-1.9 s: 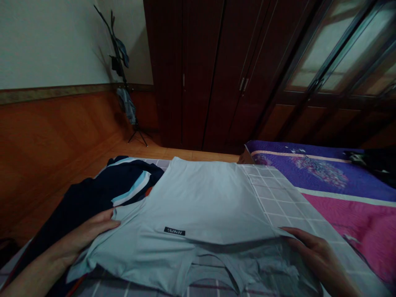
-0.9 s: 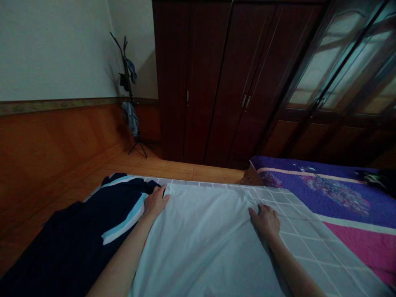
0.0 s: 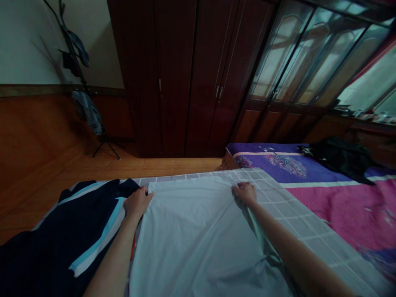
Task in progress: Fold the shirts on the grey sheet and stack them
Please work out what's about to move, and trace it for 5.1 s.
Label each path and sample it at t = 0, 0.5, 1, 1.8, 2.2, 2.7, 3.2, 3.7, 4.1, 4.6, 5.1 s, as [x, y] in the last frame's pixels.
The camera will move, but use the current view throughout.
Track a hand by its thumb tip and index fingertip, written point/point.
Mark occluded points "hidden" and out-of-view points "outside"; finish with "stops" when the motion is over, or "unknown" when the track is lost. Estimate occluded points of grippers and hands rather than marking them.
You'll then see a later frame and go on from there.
light grey T-shirt with black logo patch: [195, 239] [189, 235] [186, 229] [189, 225] [191, 226] [187, 224] [190, 226] [191, 228] [194, 250] [196, 256] [196, 257]
left hand: [152, 193]/[149, 194] [143, 184]/[141, 185] [140, 186]/[139, 186] [148, 186]/[145, 184] [149, 186]/[147, 186] [147, 188]/[146, 179] [149, 188]/[148, 180] [153, 191]/[150, 183] [153, 191]/[150, 184] [169, 203]/[168, 192] outside
right hand: [234, 186]/[238, 184] [224, 175]/[225, 174] [222, 170]/[224, 169] [225, 173]/[225, 172] [221, 171]/[221, 172] [223, 172]/[222, 172] [226, 174]/[226, 175] [225, 175]/[226, 175] [238, 199]/[239, 194] outside/[308, 289] [312, 282]/[303, 269]

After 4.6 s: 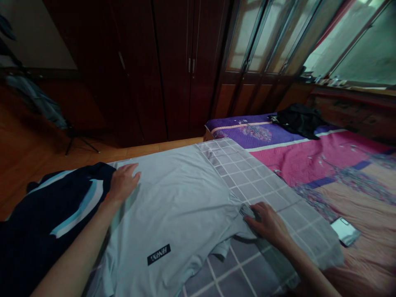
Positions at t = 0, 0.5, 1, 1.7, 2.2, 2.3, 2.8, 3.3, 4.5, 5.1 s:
light grey T-shirt with black logo patch: [173, 210] [173, 211] [174, 216] [177, 216] [177, 215] [176, 216] [174, 216] [172, 216] [169, 214] [168, 217]
left hand: [141, 174]/[140, 166] [219, 254]/[223, 249] [245, 295]/[246, 286] outside outside outside outside/[229, 286] outside/[234, 293] [238, 205]/[239, 204] [221, 209]/[222, 196]
right hand: [247, 215]/[248, 210] [248, 204]/[247, 200] [264, 213]/[263, 207] [264, 215]/[263, 217] [267, 210]/[264, 205] [271, 208]/[268, 202] [265, 208]/[268, 211] [267, 208]/[267, 209] [264, 242]/[261, 244] [271, 249]/[268, 252]

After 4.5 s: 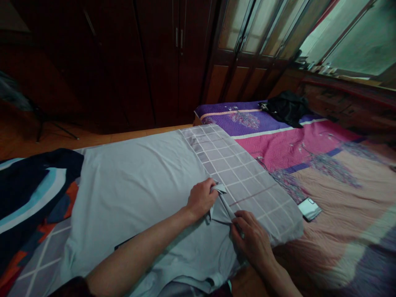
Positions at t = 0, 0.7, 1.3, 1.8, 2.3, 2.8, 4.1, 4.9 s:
light grey T-shirt with black logo patch: [139, 202] [138, 206] [150, 200] [150, 195] [146, 195] [143, 197] [158, 190] [161, 190]
left hand: [214, 191]/[216, 190] [197, 195]/[200, 182] [115, 223]/[122, 209] outside outside outside outside/[64, 289] outside
right hand: [235, 224]/[232, 226] [241, 230]/[238, 233] [205, 211]/[203, 190] [147, 278]/[123, 256] outside outside [113, 214]/[116, 215] [112, 220]/[110, 221]

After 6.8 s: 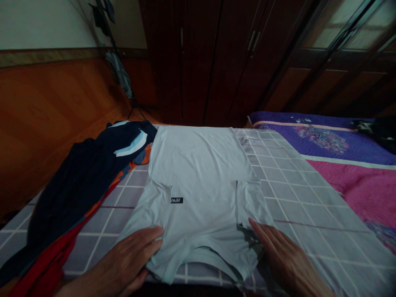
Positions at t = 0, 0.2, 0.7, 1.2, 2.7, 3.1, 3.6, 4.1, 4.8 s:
light grey T-shirt with black logo patch: [199, 181] [199, 183] [199, 195] [199, 199] [197, 164] stops
left hand: [138, 257]/[161, 245] [132, 245]/[158, 236] [125, 252]/[139, 248] [128, 228]/[139, 230] [167, 136]/[168, 137] [179, 145]/[183, 140] [184, 149]/[187, 140] [139, 173]/[138, 174] [145, 171]/[143, 175]
right hand: [273, 249]/[251, 224] [272, 246]/[251, 235] unknown

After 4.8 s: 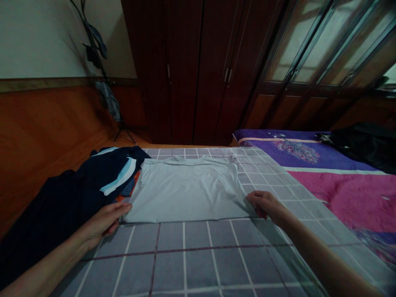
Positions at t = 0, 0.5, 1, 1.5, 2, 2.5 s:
light grey T-shirt with black logo patch: [189, 190] [189, 193] [190, 197] [183, 196] stops
left hand: [134, 204]/[131, 208] [130, 219]/[128, 218] [176, 191]/[181, 188] [201, 205]/[202, 191] [201, 204]/[201, 189] [179, 179]/[182, 172]
right hand: [246, 197]/[250, 204] [249, 204]/[255, 213] [216, 173]/[214, 172] [202, 161]/[205, 158] [174, 162]/[178, 162] [186, 173]/[188, 164]

